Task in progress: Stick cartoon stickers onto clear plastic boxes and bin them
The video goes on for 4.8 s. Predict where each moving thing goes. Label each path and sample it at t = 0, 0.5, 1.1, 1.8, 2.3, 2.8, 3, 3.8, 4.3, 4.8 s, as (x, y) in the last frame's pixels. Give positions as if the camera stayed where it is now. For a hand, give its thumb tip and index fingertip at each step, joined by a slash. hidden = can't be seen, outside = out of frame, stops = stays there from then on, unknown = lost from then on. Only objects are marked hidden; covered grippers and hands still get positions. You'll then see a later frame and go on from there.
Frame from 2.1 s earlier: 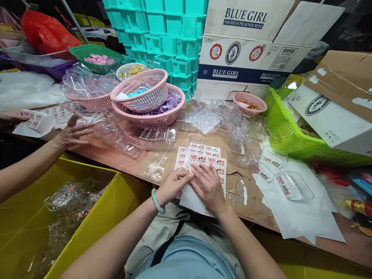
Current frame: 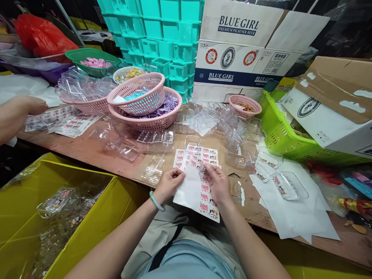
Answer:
cartoon sticker sheet: (198, 188) (195, 206) (202, 185) stops
clear plastic box: (238, 159) (238, 159) (246, 157) (208, 170) (203, 174) (202, 172) (202, 172) (205, 169) (214, 170) (309, 178)
cartoon sticker: (202, 167) (213, 178) (213, 174) (213, 170) (209, 172) (206, 172) (206, 172) (207, 169) (217, 170) (308, 175)
left hand: (186, 173)/(184, 178) (208, 170)/(208, 175) (221, 191)/(216, 172) (202, 166)/(201, 160) (200, 172)/(201, 161) (199, 173)/(201, 161) (199, 173)/(201, 161) (207, 173)/(203, 164) (211, 173)/(209, 162) (211, 169)/(214, 159)
right hand: (209, 166)/(206, 165) (211, 181)/(219, 166) (246, 153)/(258, 139) (219, 175)/(228, 159) (214, 171)/(212, 173) (209, 172)/(208, 177) (208, 172)/(209, 178) (210, 174)/(209, 177) (217, 173)/(224, 164) (300, 176)/(324, 177)

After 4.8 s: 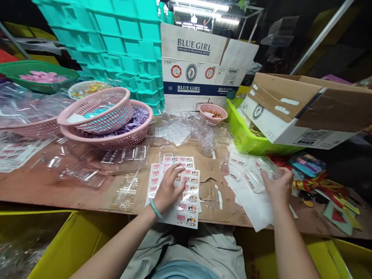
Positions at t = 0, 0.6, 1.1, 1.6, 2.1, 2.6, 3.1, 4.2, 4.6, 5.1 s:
cartoon sticker sheet: (180, 197) (176, 198) (176, 213) (175, 224) (177, 210) (180, 209) (180, 208) (171, 207) stops
clear plastic box: (266, 170) (258, 166) stops
clear plastic box: (167, 153) (167, 153) (167, 153) (167, 153) (167, 153) (167, 153) (167, 153) (164, 147) (176, 150) (168, 176)
cartoon sticker: (264, 167) (256, 166) stops
cartoon sticker: hidden hidden hidden hidden hidden hidden (174, 183) (203, 168) (204, 160) (205, 160)
left hand: (185, 179)/(186, 168) (169, 186)/(167, 181) (156, 204)/(155, 200) (159, 212)/(157, 211) (165, 191)/(169, 192) (173, 188)/(174, 187) (174, 189)/(176, 187) (176, 151)/(171, 149) (173, 148)/(170, 142) (166, 176)/(169, 168)
right hand: (260, 169)/(276, 166) (176, 187)/(175, 175) (165, 246)/(166, 196) (165, 237)/(168, 199) (167, 195)/(165, 185) (180, 179)/(176, 180) (175, 186)/(172, 185) (203, 166)/(203, 163) (187, 169)/(205, 158) (197, 173)/(206, 158)

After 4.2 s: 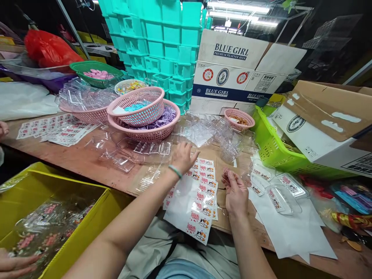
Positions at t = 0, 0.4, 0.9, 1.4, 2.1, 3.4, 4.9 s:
cartoon sticker sheet: (192, 206) (192, 206) (192, 206) (192, 206) (192, 206) (192, 206) (197, 212)
clear plastic box: (187, 147) (200, 152) (189, 176) (196, 185) (195, 185) (284, 181) (269, 175)
cartoon sticker: (227, 175) (230, 167) (231, 167) (202, 186) (199, 186) (281, 182) (268, 175)
left hand: (200, 153)/(196, 151) (200, 149)/(196, 143) (191, 175)/(193, 168) (193, 180)/(196, 173) (192, 180)/(195, 173) (227, 210)/(231, 196) (196, 176)/(198, 180)
right hand: (228, 173)/(226, 170) (212, 173)/(230, 165) (221, 179)/(231, 166) (206, 184)/(205, 188) (203, 183)/(201, 189) (277, 180)/(295, 179) (197, 178)/(193, 172)

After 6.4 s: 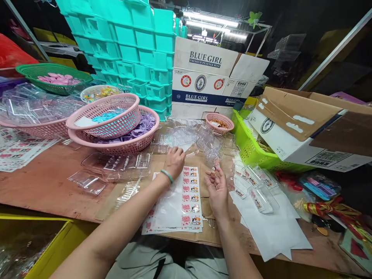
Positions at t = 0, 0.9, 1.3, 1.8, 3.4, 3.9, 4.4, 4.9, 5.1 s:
clear plastic box: (176, 150) (175, 196) (179, 198) (179, 198) (309, 197) (283, 200) stops
clear plastic box: hidden hidden hidden hidden hidden (212, 155) (206, 149) (214, 150) (208, 173)
cartoon sticker: (216, 166) (200, 190) (180, 201) (178, 202) (310, 197) (294, 197) hidden hidden hidden
left hand: (184, 155)/(187, 161) (175, 193)/(178, 182) (176, 197)/(180, 184) (177, 198)/(180, 184) (194, 196)/(195, 184) (190, 194)/(193, 185) (193, 162)/(186, 153) (179, 152)/(176, 148) (186, 180)/(183, 163)
right hand: (206, 176)/(216, 166) (208, 193)/(205, 191) (185, 198)/(191, 202) (184, 197)/(191, 204) (295, 196)/(324, 204) (221, 168)/(236, 153) (201, 158)/(210, 138) (203, 152)/(217, 135) (210, 176)/(206, 166)

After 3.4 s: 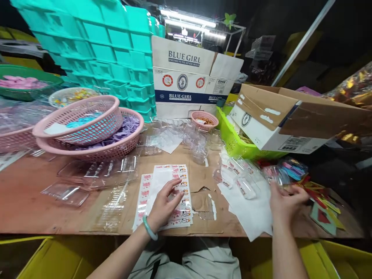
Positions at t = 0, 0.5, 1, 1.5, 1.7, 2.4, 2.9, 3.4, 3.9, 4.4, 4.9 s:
cartoon sticker sheet: (169, 195) (169, 195) (169, 195) (169, 195) (169, 195) (169, 195) (167, 202) (165, 199) (166, 197) (155, 195) (155, 195)
clear plastic box: (280, 178) (261, 185) stops
clear plastic box: hidden (197, 151) (191, 146) (198, 146) (194, 168) (207, 178) (207, 178) (207, 178) (207, 178) (207, 178) (211, 175)
cartoon sticker: (280, 178) (266, 179) hidden hidden hidden hidden hidden hidden hidden hidden hidden
cartoon sticker: hidden hidden hidden hidden hidden (164, 230) (164, 230) (171, 222) (175, 214) (185, 217) (198, 212)
left hand: (182, 192)/(182, 181) (178, 191)/(180, 181) (179, 160)/(172, 152) (164, 151)/(161, 148) (172, 178)/(168, 162) (162, 248)/(166, 264) (169, 226)/(174, 214) (171, 220)/(174, 210) (173, 217)/(175, 208) (187, 214)/(195, 214) (193, 205)/(196, 205)
right hand: (269, 179)/(292, 183) (206, 163)/(219, 147) (187, 155)/(194, 135) (187, 149)/(199, 132) (196, 171)/(192, 162) (179, 239)/(170, 229) (174, 234)/(174, 222) (179, 223)/(177, 214) (190, 205)/(187, 203) (188, 227)/(188, 209) (213, 170)/(220, 158)

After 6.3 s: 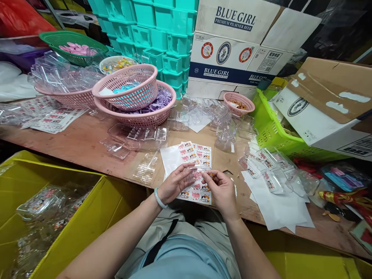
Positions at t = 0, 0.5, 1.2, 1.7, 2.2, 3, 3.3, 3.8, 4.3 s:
clear plastic box: (195, 175) (195, 175) (211, 180) (262, 188) stops
clear plastic box: (224, 140) (224, 140) (224, 140) (224, 140) (228, 135) (209, 143) (214, 145) (231, 161) (227, 160)
cartoon sticker: (199, 175) (198, 175) (218, 179) (267, 187) (264, 189) (258, 192) stops
left hand: (190, 170)/(194, 165) (191, 171)/(193, 166) (206, 179)/(204, 167) (222, 194)/(224, 186) (211, 176)/(213, 171) (204, 142)/(203, 142) (198, 132)/(194, 132) (187, 178)/(189, 171) (186, 199)/(191, 209)
right hand: (204, 174)/(204, 176) (202, 174)/(203, 177) (224, 172)/(220, 165) (256, 193)/(274, 188) (231, 127)/(237, 124) (214, 153)/(208, 145) (219, 151)/(223, 137) (231, 167)/(245, 150) (195, 185)/(191, 185)

